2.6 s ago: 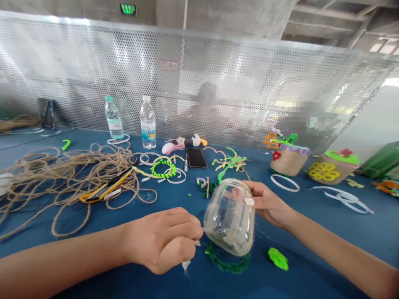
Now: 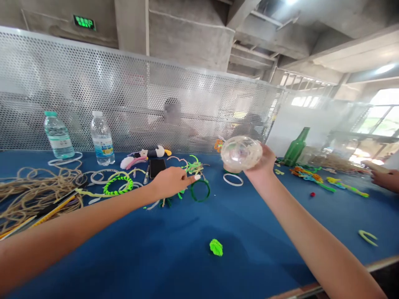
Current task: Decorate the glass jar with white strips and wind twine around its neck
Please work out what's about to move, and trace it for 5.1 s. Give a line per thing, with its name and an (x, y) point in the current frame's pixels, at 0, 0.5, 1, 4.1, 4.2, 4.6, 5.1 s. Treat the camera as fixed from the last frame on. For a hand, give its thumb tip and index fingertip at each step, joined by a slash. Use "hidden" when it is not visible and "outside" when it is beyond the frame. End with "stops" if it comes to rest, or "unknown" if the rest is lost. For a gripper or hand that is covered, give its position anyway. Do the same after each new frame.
clear glass jar: (228, 170) (225, 180) (224, 185) (228, 185) (228, 185) (228, 185) (205, 187)
dark green pipe cleaner ring: (200, 190) (179, 199) stops
translucent white tape strip: (154, 203) (168, 161) (164, 151) hidden hidden hidden hidden
left hand: (196, 177)/(181, 188) (171, 161)/(178, 156) (169, 151)/(170, 152) (154, 92)/(153, 83) (175, 97)/(174, 94) (233, 184)/(231, 177) (206, 179)/(213, 175)

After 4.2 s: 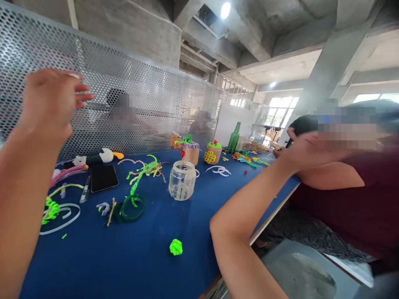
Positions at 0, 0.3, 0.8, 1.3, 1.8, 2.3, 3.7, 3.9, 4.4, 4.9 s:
clear glass jar: (182, 181) (182, 181) (158, 188) (162, 185) (162, 186) (164, 187) (163, 190) (163, 196) stops
left hand: (101, 84)/(104, 81) (185, 179)/(184, 173) (158, 180)/(165, 174) (151, 183)/(156, 175) (154, 184)/(157, 186) (155, 187)/(154, 192) (151, 182)/(156, 177) (154, 187)/(158, 185) (154, 187)/(152, 200) (154, 183)/(163, 180)

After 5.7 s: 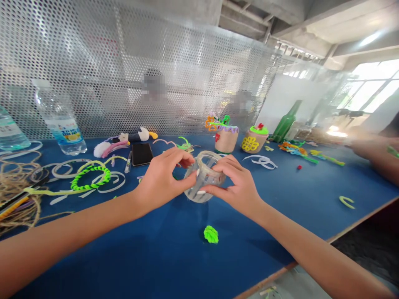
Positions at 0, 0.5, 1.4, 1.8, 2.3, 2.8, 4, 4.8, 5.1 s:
clear glass jar: (204, 177) (205, 178) (201, 178) (200, 179) (202, 176) (201, 176) (202, 195) (222, 210) (222, 208)
left hand: (192, 171)/(192, 165) (197, 173)/(200, 172) (190, 173)/(192, 178) (189, 174)/(193, 178) (183, 166)/(188, 170) (191, 167)/(195, 157) (203, 163)/(207, 169) (213, 162)/(218, 175) (209, 155)/(217, 166)
right hand: (199, 188)/(213, 178) (198, 189)/(211, 184) (196, 189)/(207, 184) (198, 191)/(209, 182) (204, 181)/(213, 175) (201, 183)/(210, 177) (213, 187)/(214, 183) (234, 192)/(224, 186) (239, 187)/(226, 180)

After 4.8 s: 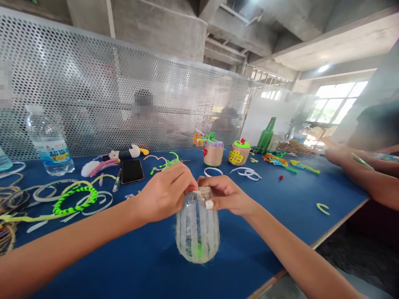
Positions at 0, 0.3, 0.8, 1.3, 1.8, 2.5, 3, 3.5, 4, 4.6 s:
clear glass jar: (198, 224) (198, 222) (193, 213) (189, 204) (188, 206) (179, 199) (179, 200) (179, 199) (177, 201) (175, 203)
translucent white tape strips: hidden hidden hidden hidden hidden (175, 174) (180, 173) (175, 176) (171, 172) (166, 167)
left hand: (191, 180)/(195, 192) (188, 174)/(194, 183) (192, 169)/(192, 180) (187, 166)/(196, 167) (184, 177)/(190, 185) (175, 152)/(177, 165) (178, 190)/(189, 179) (163, 155)/(167, 163) (179, 183)/(180, 173) (167, 163)/(166, 169)
right hand: (207, 206)/(202, 201) (211, 201)/(204, 196) (203, 199)/(200, 193) (196, 197)/(195, 190) (193, 203)/(193, 195) (183, 209)/(188, 202) (185, 204)/(187, 196) (188, 203)/(190, 197) (183, 210)/(185, 201) (182, 222)/(184, 211)

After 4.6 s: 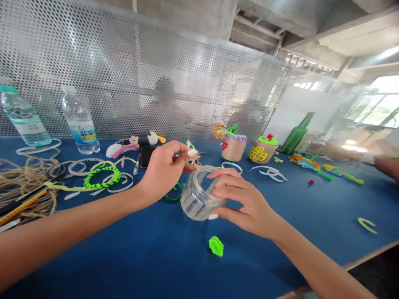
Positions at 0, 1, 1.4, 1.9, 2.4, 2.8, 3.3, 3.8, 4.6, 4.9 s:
clear glass jar: (202, 194) (224, 192) (224, 193) (224, 196) (223, 200) (215, 203) (213, 202) (214, 198) (205, 201) (207, 202)
translucent white tape strips: (193, 154) (234, 68) (198, 186) (204, 185) (210, 183) (215, 198) (208, 207) (201, 205) (192, 202) (189, 209)
left hand: (195, 151)/(193, 157) (234, 77)/(234, 71) (211, 170)/(224, 162) (214, 166)/(222, 177) (199, 179)/(204, 180) (194, 205)/(210, 214) (177, 202)/(198, 224) (126, 179)/(132, 182) (190, 190)/(195, 201) (184, 195)/(189, 208)
right hand: (210, 214)/(212, 203) (231, 193)/(232, 189) (235, 191)/(229, 183) (237, 191)/(232, 187) (247, 198)/(244, 197) (233, 197)/(229, 191) (218, 215)/(233, 194) (231, 198)/(232, 184) (212, 209)/(215, 198) (213, 210)/(222, 201)

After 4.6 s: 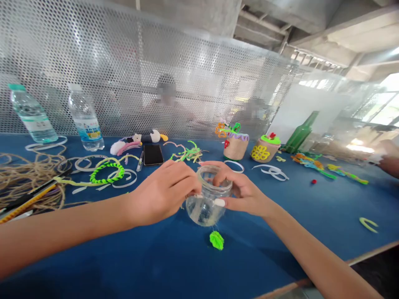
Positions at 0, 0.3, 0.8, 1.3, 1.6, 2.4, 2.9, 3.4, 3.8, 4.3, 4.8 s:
clear glass jar: (207, 196) (209, 196) (213, 194) (210, 196) (210, 196) (213, 198) (219, 192) (220, 183) (209, 193) (223, 205) (223, 205)
translucent white tape strips: (195, 196) (192, 203) (204, 220) hidden hidden (201, 215) (189, 216) (149, 209) (78, 197) (135, 71) (142, 67)
left hand: (193, 184)/(198, 195) (187, 189)/(192, 201) (199, 205)/(191, 190) (194, 205)/(189, 205) (192, 211)/(182, 215) (194, 221)/(183, 231) (178, 228)/(164, 239) unknown
right hand: (214, 203)/(217, 193) (214, 204)/(223, 196) (216, 202)/(222, 195) (217, 204)/(227, 197) (216, 204)/(227, 198) (227, 203)/(237, 197) (240, 188)/(241, 189) (231, 182)/(234, 183) (196, 197)/(201, 153) (110, 122)/(116, 116) (201, 78)/(209, 117)

